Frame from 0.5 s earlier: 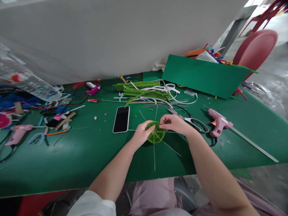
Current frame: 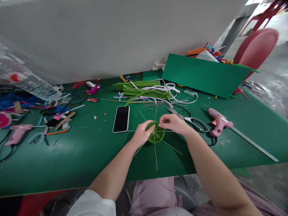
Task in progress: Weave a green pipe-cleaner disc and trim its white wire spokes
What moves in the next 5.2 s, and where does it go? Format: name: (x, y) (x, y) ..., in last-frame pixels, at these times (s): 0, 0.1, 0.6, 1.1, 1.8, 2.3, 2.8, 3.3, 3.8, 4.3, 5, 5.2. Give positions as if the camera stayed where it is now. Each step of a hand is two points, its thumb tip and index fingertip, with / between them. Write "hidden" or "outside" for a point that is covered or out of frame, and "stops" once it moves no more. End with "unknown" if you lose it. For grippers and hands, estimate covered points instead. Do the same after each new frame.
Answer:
green woven disc with white wire spokes: (156, 133) (156, 133) (156, 133) (156, 132) (156, 132) (155, 130) (142, 121) (156, 129) (160, 113) (150, 117) stops
left hand: (156, 126)/(157, 124) (156, 126)/(157, 124) (156, 126)/(157, 124) (155, 125)/(157, 121) (155, 126)/(156, 123) (155, 124)/(155, 122) (140, 122)/(141, 113) (153, 130)/(155, 120) (140, 118)/(136, 109) (145, 118)/(141, 109) (149, 122)/(143, 109) (148, 123)/(143, 108)
right hand: (159, 125)/(161, 125) (160, 126)/(162, 125) (160, 125)/(162, 126) (160, 124)/(162, 125) (160, 125)/(162, 125) (159, 125)/(161, 123) (171, 108)/(168, 117) (162, 124)/(162, 132) (165, 122)/(164, 118) (160, 117)/(159, 122) (161, 118)/(160, 120) (161, 121)/(160, 122)

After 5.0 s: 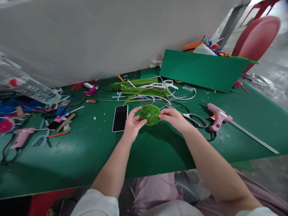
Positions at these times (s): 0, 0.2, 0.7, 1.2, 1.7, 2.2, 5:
green woven disc with white wire spokes: (150, 115) (150, 115) (149, 117) (152, 119) (148, 116) (151, 116) (155, 123)
left hand: (147, 120)/(141, 107) (146, 121)/(140, 107) (144, 120)/(141, 109) (149, 125)/(148, 118) (145, 118)/(142, 115) (147, 119)/(146, 115) (139, 133)/(139, 126)

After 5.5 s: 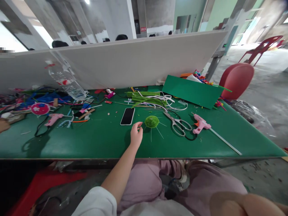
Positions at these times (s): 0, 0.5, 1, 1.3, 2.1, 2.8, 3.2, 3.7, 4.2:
green woven disc with white wire spokes: (152, 122) (152, 122) (152, 122) (152, 122) (152, 122) (152, 122) (153, 123) (153, 114) (152, 109)
pale lilac pipe cleaner: hidden hidden hidden hidden (152, 111) (147, 115) (147, 115) (147, 107) (147, 101)
left hand: (141, 127)/(142, 123) (148, 129)/(146, 122) (145, 122)/(148, 114) (137, 117)/(139, 110) (143, 115)/(145, 116) (147, 125)/(148, 115) (148, 126)/(150, 114) (148, 118)/(146, 109) (145, 112)/(142, 106)

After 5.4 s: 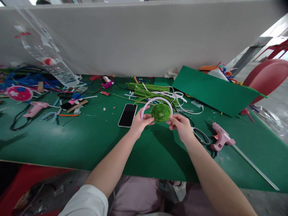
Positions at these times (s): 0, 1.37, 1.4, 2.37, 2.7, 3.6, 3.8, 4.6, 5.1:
green woven disc with white wire spokes: (161, 113) (156, 112) (157, 112) (173, 115) (168, 120) (162, 125) (162, 125) (146, 110) (169, 120)
pale lilac pipe cleaner: (157, 98) (174, 94) (175, 95) (180, 97) stops
left hand: (155, 118)/(149, 107) (150, 118)/(143, 102) (151, 119)/(143, 102) (156, 130)/(164, 128) (155, 122)/(155, 108) (158, 122)/(160, 116) (157, 120)/(160, 117) (144, 115)/(146, 106) (156, 125)/(164, 118)
right hand: (170, 117)/(170, 119) (181, 115)/(179, 114) (178, 115)/(176, 116) (173, 117)/(173, 119) (170, 120)/(171, 123) (162, 126)/(163, 126) (163, 125)/(163, 126) (169, 119)/(164, 122) (175, 117)/(172, 121)

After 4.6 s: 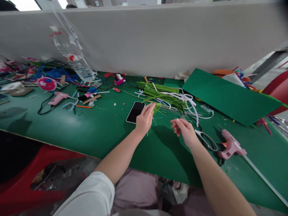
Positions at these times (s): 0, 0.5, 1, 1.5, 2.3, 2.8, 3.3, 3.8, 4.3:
green woven disc with white wire spokes: (155, 108) (177, 120) (173, 117) (173, 115) (167, 119) (167, 119) (167, 119) (170, 116) (180, 152)
left hand: (152, 113)/(155, 104) (163, 124)/(172, 118) (156, 112)/(159, 112) (165, 122)/(165, 110) (150, 120)/(154, 113) unknown
right hand: (177, 120)/(171, 122) (184, 118)/(180, 121) (178, 122)/(180, 123) (181, 119)/(178, 118) (188, 150)/(184, 147) (188, 152)/(183, 148) (189, 158)/(184, 154) (193, 168)/(187, 163) (194, 172)/(189, 169)

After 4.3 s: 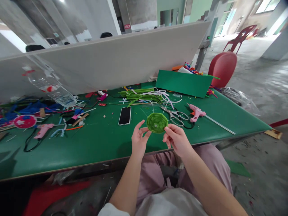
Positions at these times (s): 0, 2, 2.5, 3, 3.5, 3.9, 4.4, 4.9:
green woven disc with white wire spokes: (157, 122) (132, 141) (138, 141) (142, 140) (147, 144) (135, 137) (145, 137) (152, 133)
scissors with white-grey handles: (174, 114) (174, 121) (173, 130) (174, 129) (173, 135) (178, 130) (177, 132) (178, 135)
left hand: (152, 131)/(144, 121) (132, 143)/(130, 134) (138, 143)/(136, 132) (140, 141)/(140, 133) (143, 144)/(147, 134) (134, 138)/(134, 132) (143, 138)/(145, 130) (150, 134)/(153, 125)
right hand: (165, 127)/(165, 130) (173, 126)/(173, 123) (177, 137)/(175, 131) (177, 138)/(178, 130) (178, 142)/(176, 130) (182, 137)/(182, 126) (179, 139)/(179, 135) (179, 142)/(178, 138)

